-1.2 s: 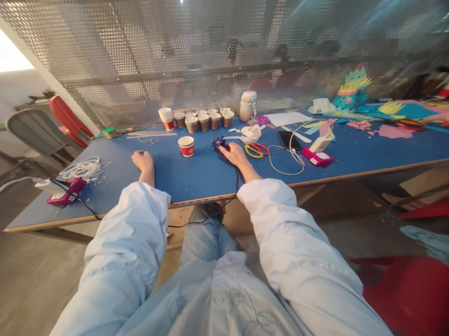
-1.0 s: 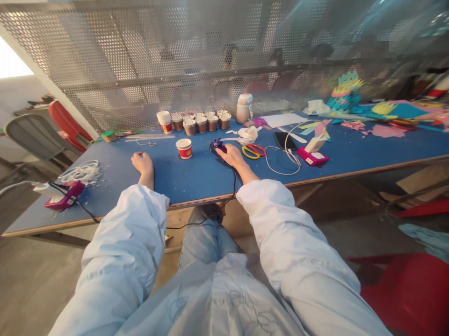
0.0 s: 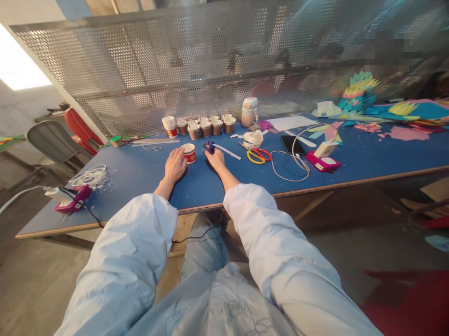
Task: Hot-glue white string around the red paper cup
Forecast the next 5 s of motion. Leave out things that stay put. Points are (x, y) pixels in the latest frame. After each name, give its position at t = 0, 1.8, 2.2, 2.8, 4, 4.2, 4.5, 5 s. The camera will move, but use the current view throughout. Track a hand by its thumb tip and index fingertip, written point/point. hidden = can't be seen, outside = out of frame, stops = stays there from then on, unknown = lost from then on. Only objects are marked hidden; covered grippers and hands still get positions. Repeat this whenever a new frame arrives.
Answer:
red paper cup: (189, 153) (187, 153) (178, 152) (187, 155) (182, 156) (185, 156) (171, 153) (174, 154)
purple hot glue gun: (209, 147) hidden (231, 141) (199, 151) (212, 144) (203, 148) (211, 144) hidden
left hand: (187, 159)/(186, 149) (183, 156)/(182, 156) (176, 152)/(172, 156) (187, 159)/(186, 161) (179, 155)/(180, 155) (179, 155)/(180, 154) (170, 154)/(171, 152) (174, 157)/(174, 156)

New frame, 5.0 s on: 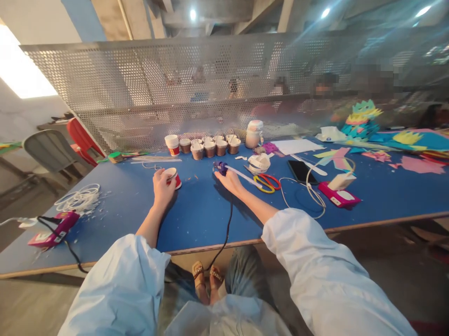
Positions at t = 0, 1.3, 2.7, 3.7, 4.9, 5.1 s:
red paper cup: (174, 178) (189, 177) stops
piece of white string: (150, 166) (150, 166) (142, 166) (192, 201) (217, 210) (219, 210)
left hand: (173, 180)/(173, 178) (191, 183)/(182, 173) (140, 168)/(143, 168) (186, 205)/(184, 205) (201, 200)/(206, 204) (201, 198)/(205, 197)

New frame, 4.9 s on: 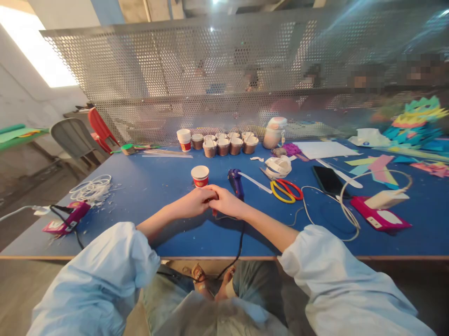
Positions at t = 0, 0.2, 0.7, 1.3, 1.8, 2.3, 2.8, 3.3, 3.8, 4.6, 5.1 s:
red paper cup: (201, 176) (201, 176) (201, 176) (201, 176) (201, 176) (201, 176) (199, 176) (208, 186) (208, 188) (206, 189) (200, 179)
piece of white string: (228, 217) (230, 217) (235, 220) (234, 221) (263, 213) stops
left hand: (211, 205)/(216, 209) (210, 200)/(215, 200) (207, 199)/(209, 193) (211, 196)/(210, 201) (211, 201)/(214, 205) (207, 192)/(206, 199) (198, 181)/(202, 179) (199, 183)/(202, 183) (198, 188)/(203, 184) (201, 183)/(202, 183) (193, 180)/(194, 178)
right hand: (209, 205)/(200, 192) (211, 200)/(207, 194) (214, 198)/(212, 200) (217, 193)/(215, 195) (214, 205)/(206, 196) (213, 196)/(212, 199) (213, 198)/(210, 200) (217, 195)/(212, 196) (217, 193)/(213, 195) (215, 195)/(208, 195) (214, 198)/(210, 197)

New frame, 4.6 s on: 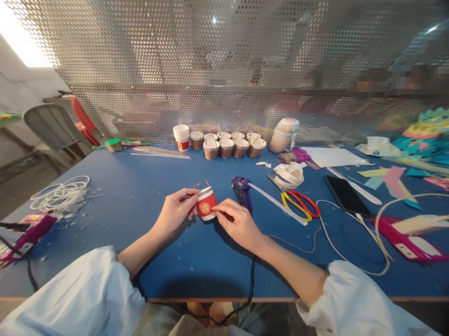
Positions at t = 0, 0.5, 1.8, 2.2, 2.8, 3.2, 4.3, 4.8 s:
red paper cup: (206, 203) (199, 190) (205, 196) stops
purple hot glue gun: (241, 189) (241, 189) (246, 180) (238, 196) (228, 217) (229, 214) (230, 212) (226, 216)
piece of white string: (284, 241) (285, 244) (239, 235) (246, 247) (291, 245) stops
left hand: (200, 195)/(201, 195) (190, 191)/(192, 187) (196, 197)/(197, 195) (199, 194)/(199, 192) (200, 195)/(199, 195) stops
right hand: (218, 212)/(210, 212) (216, 214)/(211, 212) (243, 186)/(243, 190) (234, 205)/(234, 201) (224, 221)/(225, 221) (226, 218)/(227, 219) (227, 217)/(228, 217) (223, 220)/(224, 221)

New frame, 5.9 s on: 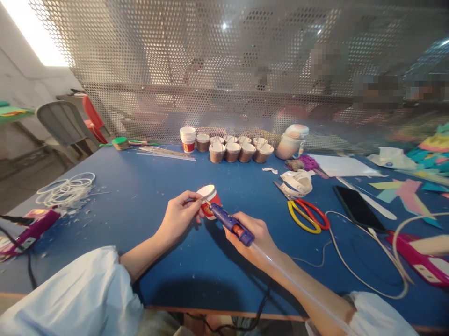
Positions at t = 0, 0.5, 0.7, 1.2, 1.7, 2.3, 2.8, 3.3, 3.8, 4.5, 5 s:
red paper cup: (209, 202) (208, 201) (209, 202) (208, 201) (207, 200) (207, 199) (200, 192) (201, 194) (206, 198) (211, 204) (210, 203)
purple hot glue gun: (232, 224) (235, 222) (231, 224) (231, 225) (233, 223) (246, 203) (247, 195) stops
piece of white string: (302, 260) (304, 262) (302, 261) (302, 261) (302, 261) (245, 248) (244, 249) (250, 259) (251, 260) (295, 264) (297, 263)
left hand: (205, 200)/(203, 202) (205, 199)/(203, 201) (205, 200)/(203, 202) (205, 200)/(203, 201) (204, 200)/(202, 200) (200, 196)/(199, 197) (193, 192)/(192, 188) (192, 193)/(193, 189) (200, 198)/(198, 195) (209, 204)/(206, 201) (212, 204)/(207, 203)
right hand: (229, 227)/(229, 227) (230, 225)/(231, 226) (228, 227)/(228, 228) (228, 227)/(228, 228) (228, 226)/(229, 226) (237, 206)/(239, 211) (244, 197)/(248, 201) (219, 216)/(217, 214) (220, 207)/(218, 210) (216, 202)/(212, 203) (215, 202)/(212, 202)

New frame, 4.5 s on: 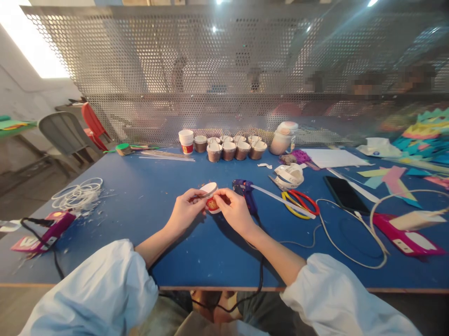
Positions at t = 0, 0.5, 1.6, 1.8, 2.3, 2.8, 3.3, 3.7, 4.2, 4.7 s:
red paper cup: (211, 198) (211, 198) (210, 197) (209, 198) (207, 195) stops
purple hot glue gun: (243, 189) (243, 189) (243, 189) (243, 189) (243, 189) (244, 191) (234, 192) (229, 203) stops
piece of white string: (286, 243) (288, 242) (287, 243) (291, 244) (297, 246) (249, 233) (242, 233) (243, 243) stops
left hand: (210, 198)/(207, 196) (212, 198)/(208, 198) (205, 201)/(203, 202) (200, 199)/(200, 200) (199, 194)/(198, 196) (197, 192)/(196, 193) (199, 190)/(198, 192) (201, 194)/(200, 196) stops
right hand: (216, 196)/(212, 197) (215, 195)/(212, 197) (214, 199)/(214, 202) (224, 194)/(222, 196) (224, 213)/(221, 210) (245, 199)/(249, 201) (229, 199)/(231, 207) (224, 210)/(231, 217) stops

